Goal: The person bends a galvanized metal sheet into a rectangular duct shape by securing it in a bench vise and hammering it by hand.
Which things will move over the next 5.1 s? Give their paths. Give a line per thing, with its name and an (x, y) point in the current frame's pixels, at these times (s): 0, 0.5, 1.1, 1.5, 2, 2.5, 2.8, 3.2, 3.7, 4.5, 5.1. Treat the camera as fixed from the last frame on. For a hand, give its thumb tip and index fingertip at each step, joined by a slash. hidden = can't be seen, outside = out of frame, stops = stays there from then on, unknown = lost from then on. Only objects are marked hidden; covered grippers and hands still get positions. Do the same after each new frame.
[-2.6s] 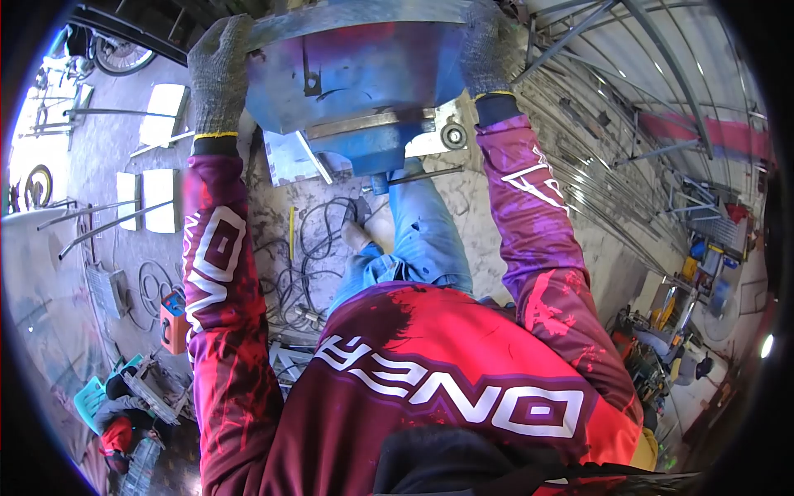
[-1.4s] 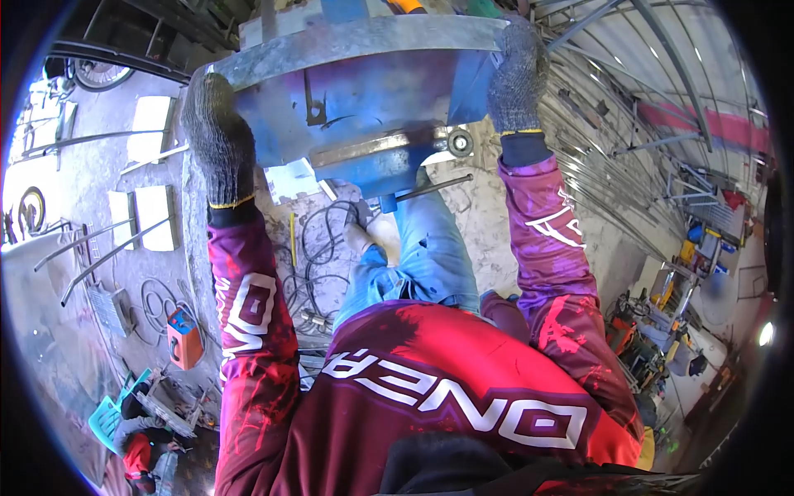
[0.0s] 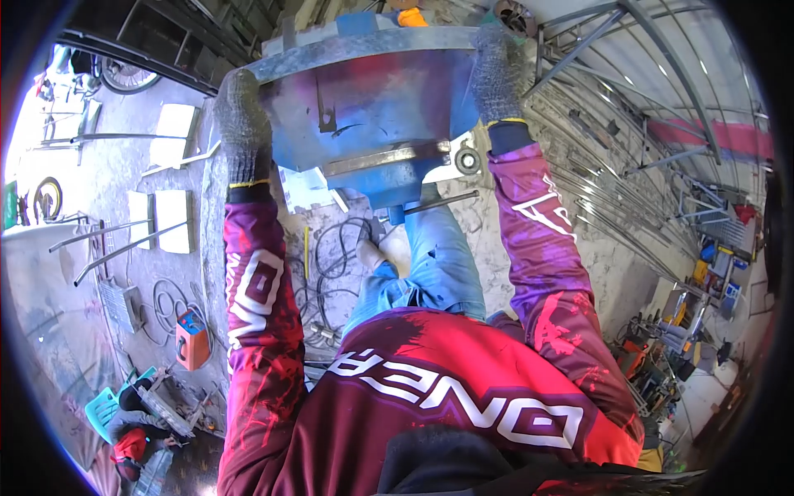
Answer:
galvanized metal sheet with folded edges: (366, 97) (370, 105) (377, 131) (410, 126) (424, 108) (408, 102) (398, 127) (390, 114) (332, 43) (254, 190) (173, 260)
bench vise handle rod: (437, 203) (437, 203) (437, 203) (437, 203) (426, 201) (430, 204) (365, 246) (385, 241) (391, 236) hidden hidden
left hand: (248, 78)/(256, 75) (253, 92)/(257, 88) (196, 139)/(170, 117) (283, 112)/(265, 74) (389, 75)/(397, 22) (370, 54)/(382, 24) (387, 87)/(404, 55) (366, 78)/(379, 44) (176, 30)/(194, 9) (231, 285)/(235, 265) (211, 321)/(208, 312)
right hand: (468, 37)/(468, 35) (487, 45)/(479, 52) (495, 230)/(494, 233) (474, 217)/(473, 217) (473, 174)/(467, 184) (485, 179)/(483, 186) (324, 277)/(320, 262) (382, 232)/(384, 238) (459, 193)/(457, 197) (302, 73)/(293, 99) (212, 283)/(187, 248)

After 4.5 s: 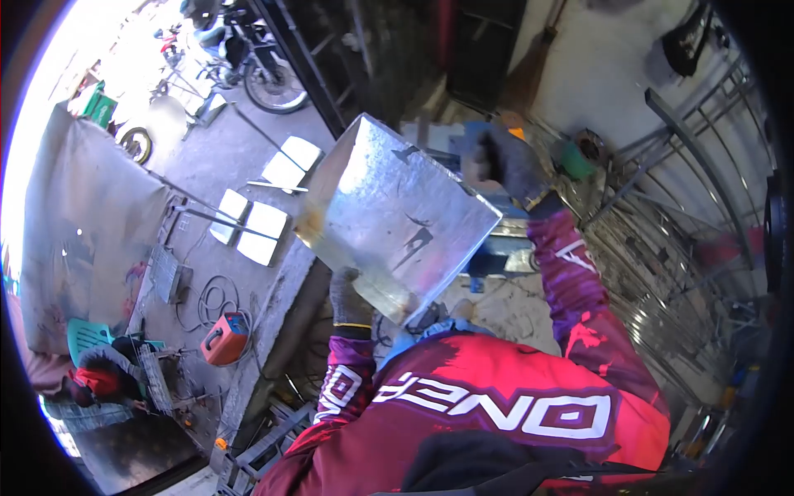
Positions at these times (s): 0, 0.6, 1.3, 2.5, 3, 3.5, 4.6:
galvanized metal sheet with folded edges: (395, 217) (299, 238) (344, 250) (379, 229) (404, 227) (402, 216) (365, 234)
left hand: (353, 273)/(360, 261) (311, 298)/(311, 290) (339, 362)/(297, 311) (385, 301)/(358, 240) (368, 277)/(329, 233) (419, 305)/(397, 248) (376, 326)/(344, 293)
right hand: (490, 141)/(479, 153) (350, 258)/(345, 222) (356, 220)/(353, 216) (360, 202)/(338, 225) (399, 190)/(374, 209) (405, 187)/(379, 203) (367, 178)/(366, 181)

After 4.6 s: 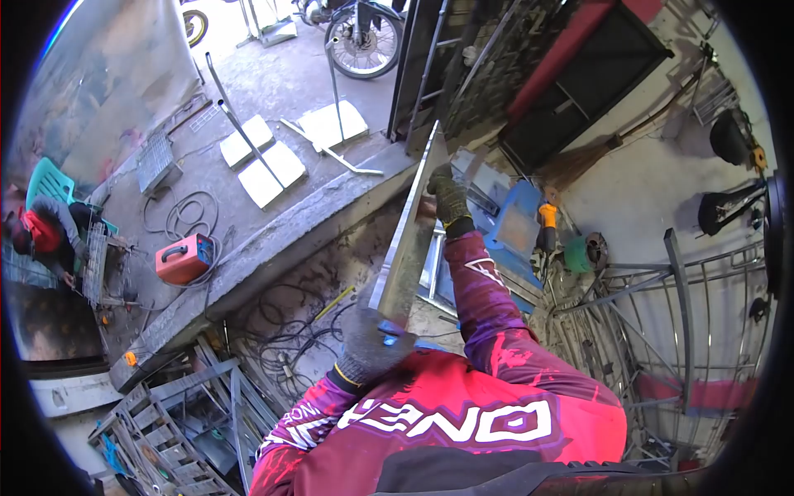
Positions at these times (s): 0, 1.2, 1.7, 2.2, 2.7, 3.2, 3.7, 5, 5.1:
galvanized metal sheet with folded edges: (409, 236) (362, 266) (436, 251) (476, 223) (514, 236) (541, 221) (535, 211) (531, 225) (530, 224)
left hand: (413, 332)/(397, 289) (300, 294)/(295, 268) (365, 261)/(362, 237) (420, 213)/(418, 189) (465, 211)/(472, 190) (497, 197)/(504, 179) (497, 185)/(504, 169) (489, 195)/(494, 196) (490, 195)/(494, 196)
right hand: (432, 184)/(430, 186) (435, 259)/(428, 240) (497, 271)/(504, 254) (544, 308)/(560, 301) (519, 340)/(525, 338) (577, 258)/(592, 243) (576, 236)/(584, 227) (569, 252)/(569, 247) (569, 252)/(570, 247)

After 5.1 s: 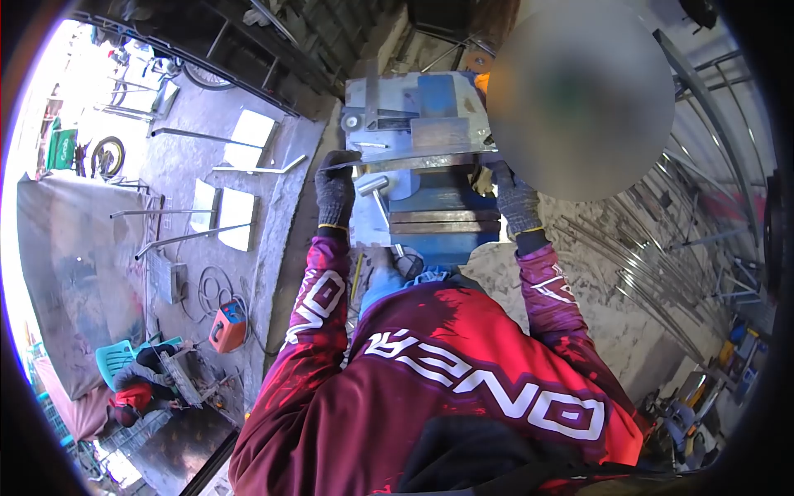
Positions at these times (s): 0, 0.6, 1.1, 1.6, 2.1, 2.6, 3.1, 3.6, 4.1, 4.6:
galvanized metal sheet with folded edges: (419, 159) (408, 161) (419, 149) (413, 149) (412, 153) (456, 139) stops
steel hammer: (380, 201) (380, 201) (380, 201) (376, 196) (385, 261) (555, 244) (525, 157) (525, 145) (523, 144) (540, 141)
left hand: (349, 162)/(355, 158) (352, 176)/(331, 143) (342, 162)/(363, 146) (335, 161)/(357, 147) (362, 164)/(368, 141) (436, 144)/(442, 121) (431, 146)/(449, 130) (429, 144)/(453, 125) stops
right hand: (499, 159)/(499, 149) (499, 157)/(503, 141) (350, 243)/(352, 231) (369, 211)/(379, 209) (386, 291)/(393, 288) (519, 250)/(538, 240) (512, 189)/(539, 160) (516, 180)/(536, 143) (522, 178)/(539, 141) (525, 178)/(542, 140)

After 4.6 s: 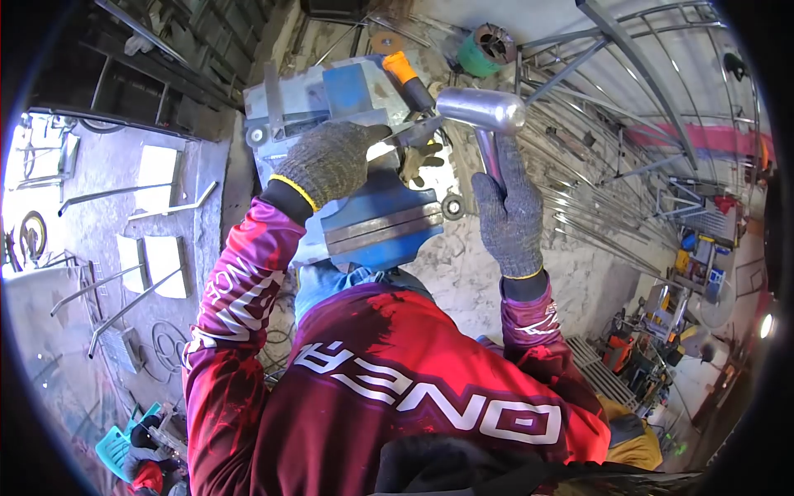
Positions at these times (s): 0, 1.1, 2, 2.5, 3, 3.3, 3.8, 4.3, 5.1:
galvanized metal sheet with folded edges: (387, 144) (389, 147) (385, 148) (389, 152) (393, 147) (375, 144) (400, 158) (395, 173) (349, 181)
steel hammer: (484, 131) (490, 146) (458, 143) (478, 143) (499, 140) (492, 190) (447, 216) stops
left hand: (361, 155)/(384, 129) (363, 156)/(388, 132) (365, 159)/(383, 138) (365, 163)/(385, 143) (359, 154)/(373, 129) (350, 136)/(361, 112) (386, 173)/(388, 155) (399, 208)/(403, 184) (280, 224)/(274, 201)
right hand: (477, 180)/(492, 135) (485, 192)/(502, 148) (467, 191)/(473, 148) (487, 188)/(495, 146) (491, 187)/(512, 148) (479, 219)/(492, 202) (444, 240)/(446, 232) (431, 232)/(438, 235) (430, 228)/(435, 228)

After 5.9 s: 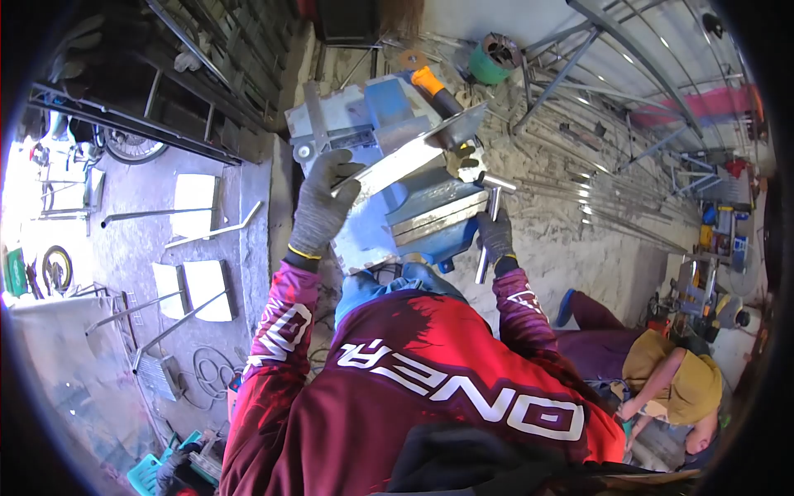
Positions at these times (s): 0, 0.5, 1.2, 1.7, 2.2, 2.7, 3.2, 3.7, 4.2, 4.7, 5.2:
galvanized metal sheet with folded edges: (403, 155) (301, 199) (306, 345) (307, 392) (276, 410) (272, 423) (280, 419) (278, 414) (272, 417) (237, 403) (251, 380)
steel hammer: (494, 203) (492, 185) (406, 139) (408, 156) stops
left hand: (356, 180)/(356, 166) (240, 234)/(240, 228) (261, 400)/(257, 396) (261, 385)/(259, 375) (251, 420)/(247, 411) (248, 441)/(243, 433) (252, 441)/(246, 435) (248, 437)/(243, 430) (253, 430)/(247, 425) (231, 443)/(224, 437) (250, 430)/(247, 426)
right hand: (481, 211)/(486, 213) (486, 199)/(489, 198) (416, 153)/(420, 140) (261, 385)/(244, 380) (206, 356)/(203, 351) (259, 377)/(247, 371) (261, 361)/(261, 351) (266, 361)/(267, 355) (238, 360)/(241, 357) (310, 332)/(309, 318) (286, 347)/(278, 334)

